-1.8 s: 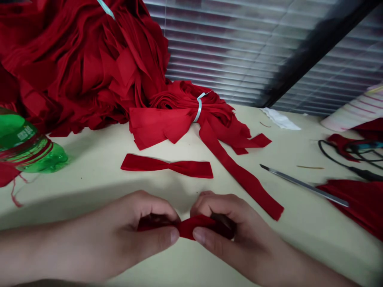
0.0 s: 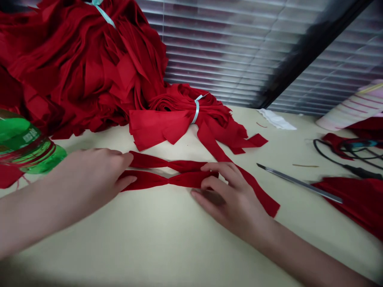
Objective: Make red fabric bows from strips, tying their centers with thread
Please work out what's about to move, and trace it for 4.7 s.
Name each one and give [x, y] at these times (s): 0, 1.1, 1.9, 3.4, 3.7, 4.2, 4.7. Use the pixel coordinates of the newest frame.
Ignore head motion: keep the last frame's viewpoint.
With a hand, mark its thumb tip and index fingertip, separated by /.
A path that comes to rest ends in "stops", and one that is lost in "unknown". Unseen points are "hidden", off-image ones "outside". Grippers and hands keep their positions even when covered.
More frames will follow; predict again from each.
red fabric strip with pinched center: [169, 181] [169, 183] [170, 182] [165, 205] [170, 207] [169, 208] [166, 202]
left hand: [138, 179]/[122, 178] [152, 250]/[170, 192] [162, 187]/[170, 173] [159, 202]/[159, 210] [169, 212]/[171, 212] [167, 210]/[167, 213] [161, 204]/[162, 208]
right hand: [200, 188]/[205, 192] [191, 206]/[184, 190] [196, 193]/[196, 182] [187, 213]/[178, 207] [187, 214]/[178, 213] [186, 214]/[182, 215] [191, 213]/[185, 195]

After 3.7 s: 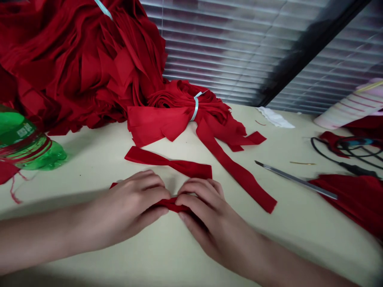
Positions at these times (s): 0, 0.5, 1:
left hand: [167, 208]/[169, 208] [165, 206]/[165, 209] [158, 201]/[159, 204]
right hand: [184, 210]/[176, 209] [184, 210]/[180, 211] [188, 209]/[183, 191]

